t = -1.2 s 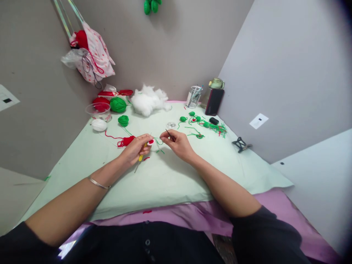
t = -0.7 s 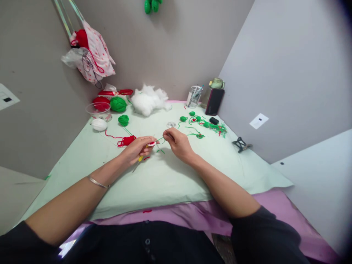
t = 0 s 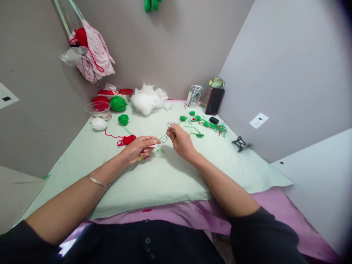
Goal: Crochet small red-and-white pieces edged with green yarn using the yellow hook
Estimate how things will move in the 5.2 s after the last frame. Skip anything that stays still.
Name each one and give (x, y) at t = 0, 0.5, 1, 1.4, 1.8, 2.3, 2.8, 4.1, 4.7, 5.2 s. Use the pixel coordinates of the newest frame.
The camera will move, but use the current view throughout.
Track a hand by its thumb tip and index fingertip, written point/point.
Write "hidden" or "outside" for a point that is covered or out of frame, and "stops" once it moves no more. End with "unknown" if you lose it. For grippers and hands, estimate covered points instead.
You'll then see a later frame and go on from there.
yellow crochet hook: (140, 158) (138, 157) (138, 156) (139, 157) (139, 157) (140, 156) (150, 168) (190, 155) (188, 168) (196, 171)
red-and-white crochet piece with green yarn: (153, 144) (153, 140) (151, 138) (153, 138) (152, 138) (150, 136) (160, 143) (170, 156) (166, 159) (174, 170)
orange thread snips: (173, 132) (180, 128) (168, 144) (166, 144) (166, 144) (182, 133) (185, 135) stops
left hand: (160, 142)/(158, 144) (158, 140)/(153, 144) (156, 137)/(149, 142) (157, 138)/(151, 142) (158, 139)/(151, 142) (154, 135)/(149, 138) (162, 144)/(163, 140) (170, 183)/(160, 179) (168, 161)/(165, 159) (175, 170)/(173, 175)
right hand: (168, 132)/(169, 136) (175, 129)/(176, 132) (164, 137)/(161, 148) (160, 137)/(160, 151) (159, 138)/(161, 149) (173, 131)/(172, 124) (156, 162)/(149, 162) (192, 152)/(183, 154) (179, 166)/(174, 160) (173, 170)/(172, 164)

